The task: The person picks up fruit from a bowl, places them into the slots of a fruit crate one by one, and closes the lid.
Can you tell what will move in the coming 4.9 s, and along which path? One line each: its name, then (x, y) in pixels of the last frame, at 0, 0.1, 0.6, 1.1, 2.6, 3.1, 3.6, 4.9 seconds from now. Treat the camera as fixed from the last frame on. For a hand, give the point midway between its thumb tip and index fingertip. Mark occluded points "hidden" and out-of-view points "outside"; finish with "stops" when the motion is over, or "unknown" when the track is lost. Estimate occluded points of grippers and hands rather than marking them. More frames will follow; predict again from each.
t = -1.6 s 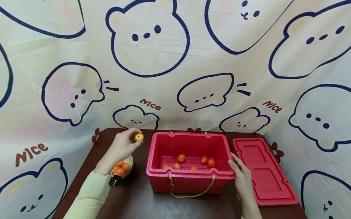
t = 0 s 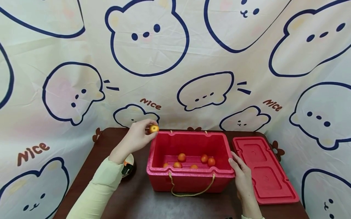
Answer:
small yellow-orange fruit: (154, 129) (155, 128) (161, 128) (166, 130) (178, 132) (179, 134) (182, 135) hidden
left hand: (154, 130) (155, 130) (161, 131) (167, 133) (178, 135) (180, 137) (182, 138) (185, 144)

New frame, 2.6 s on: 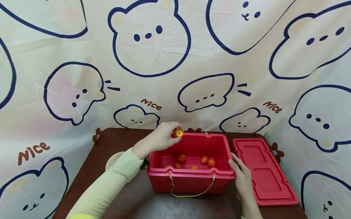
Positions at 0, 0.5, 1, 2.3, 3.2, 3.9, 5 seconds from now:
left hand: (179, 135) (181, 138) (183, 139) (185, 144) (150, 127) (120, 156) (121, 161)

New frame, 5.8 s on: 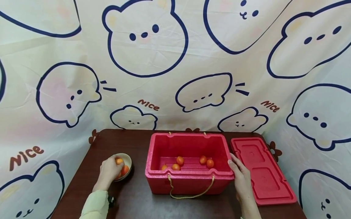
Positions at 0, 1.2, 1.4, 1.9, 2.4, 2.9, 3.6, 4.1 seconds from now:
small orange fruit: (119, 161) (118, 157) (118, 156) (119, 152) (119, 147) (122, 141) (124, 135) (128, 130)
left hand: (117, 160) (117, 156) (117, 156) (118, 152) (118, 147) (120, 141) (124, 135) (129, 131)

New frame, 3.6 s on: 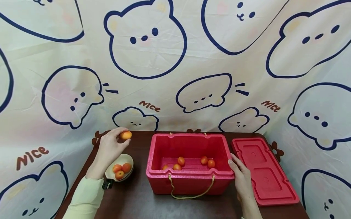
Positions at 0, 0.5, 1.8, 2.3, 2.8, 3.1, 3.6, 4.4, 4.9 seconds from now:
small orange fruit: (126, 135) (129, 131) (139, 128) (149, 125) (155, 125) (154, 126) (156, 128) (166, 132) (172, 137)
left hand: (125, 135) (130, 131) (142, 128) (152, 126) (158, 127) (160, 128) (164, 130) (172, 134) (177, 137)

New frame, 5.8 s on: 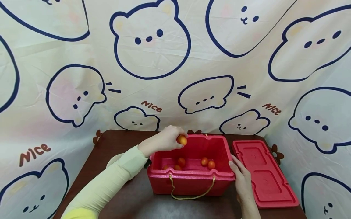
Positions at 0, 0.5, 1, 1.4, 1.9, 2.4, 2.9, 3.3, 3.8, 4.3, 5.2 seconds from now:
small orange fruit: (182, 141) (182, 143) (198, 158) stops
small red-orange fruit: (119, 167) (119, 167) (119, 167) (119, 167) (119, 167) (119, 167) (121, 165) (123, 166) (123, 164) (121, 162) (120, 159)
left hand: (182, 142) (183, 145) (184, 147) (180, 142) (148, 134) (123, 152) (123, 165) (123, 168) (121, 167) (119, 164) (120, 160)

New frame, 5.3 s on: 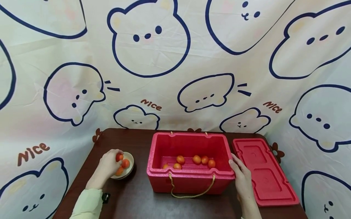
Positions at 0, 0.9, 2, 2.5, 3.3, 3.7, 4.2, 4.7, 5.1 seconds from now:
small red-orange fruit: (119, 157) (122, 150) (132, 138) (138, 132) (151, 127) (155, 126) (163, 126) (169, 127) (178, 130)
left hand: (119, 158) (122, 150) (132, 138) (139, 133) (151, 128) (156, 127) (163, 128) (169, 130) (176, 133)

